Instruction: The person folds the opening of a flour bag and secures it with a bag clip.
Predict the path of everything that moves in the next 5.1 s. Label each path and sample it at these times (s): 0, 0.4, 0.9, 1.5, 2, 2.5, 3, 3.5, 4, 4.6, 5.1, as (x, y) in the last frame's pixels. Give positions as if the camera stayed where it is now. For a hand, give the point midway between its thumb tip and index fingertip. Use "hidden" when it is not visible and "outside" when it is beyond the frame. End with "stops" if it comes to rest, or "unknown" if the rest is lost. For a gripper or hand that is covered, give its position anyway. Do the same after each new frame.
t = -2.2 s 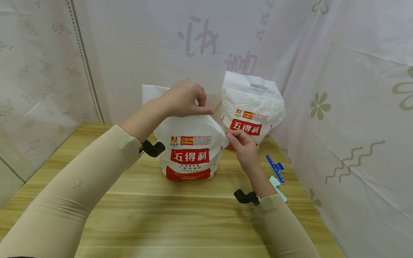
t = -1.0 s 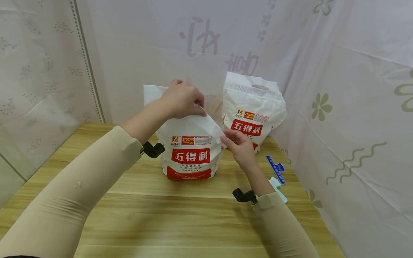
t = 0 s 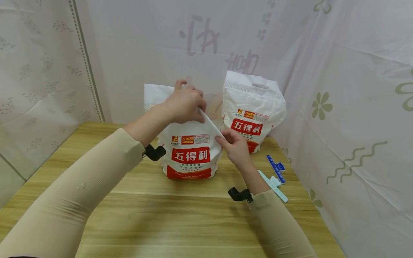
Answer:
right hand: (224, 136) (224, 136) (224, 136) (224, 136) (219, 129) (220, 131) (225, 137) (228, 139) (229, 143) (229, 146) (229, 147)

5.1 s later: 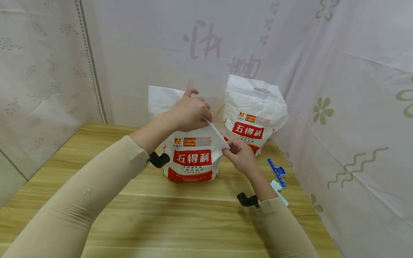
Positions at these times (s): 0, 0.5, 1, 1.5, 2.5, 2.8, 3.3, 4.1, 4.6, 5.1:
right hand: (231, 150) (230, 150) (226, 144) (223, 143) (226, 145) (226, 145) (226, 145) (222, 143) stops

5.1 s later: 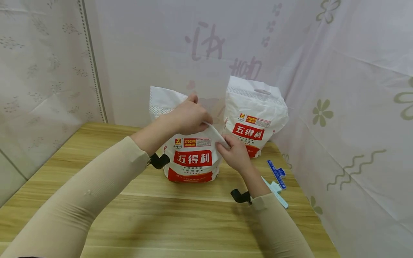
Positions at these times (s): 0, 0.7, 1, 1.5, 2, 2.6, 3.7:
left hand: (215, 126) (217, 125) (217, 126) (215, 124) (210, 117) (214, 117) (211, 113)

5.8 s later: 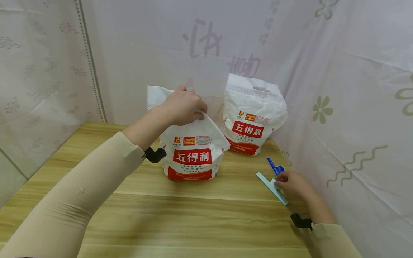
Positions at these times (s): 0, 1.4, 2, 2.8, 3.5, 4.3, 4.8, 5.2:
mint green bag clip: (272, 188) (267, 183) (268, 167) (272, 156) (271, 149) (271, 145) (266, 141) (264, 139)
right hand: (284, 183) (279, 180) (282, 163) (282, 159) (284, 152) (284, 145) (281, 140) (278, 137)

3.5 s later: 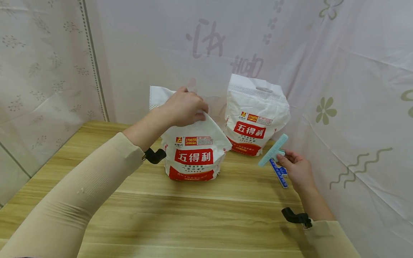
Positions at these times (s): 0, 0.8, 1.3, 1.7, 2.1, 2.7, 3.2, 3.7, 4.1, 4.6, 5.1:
mint green bag clip: (274, 150) (273, 146) (269, 142) (266, 140) (263, 137) (259, 131) (252, 128) (248, 125) (242, 123) (233, 119) (228, 119)
right hand: (286, 153) (287, 147) (283, 141) (280, 138) (278, 136) (272, 130) (266, 126) (262, 123) (256, 123) (248, 119) (242, 119)

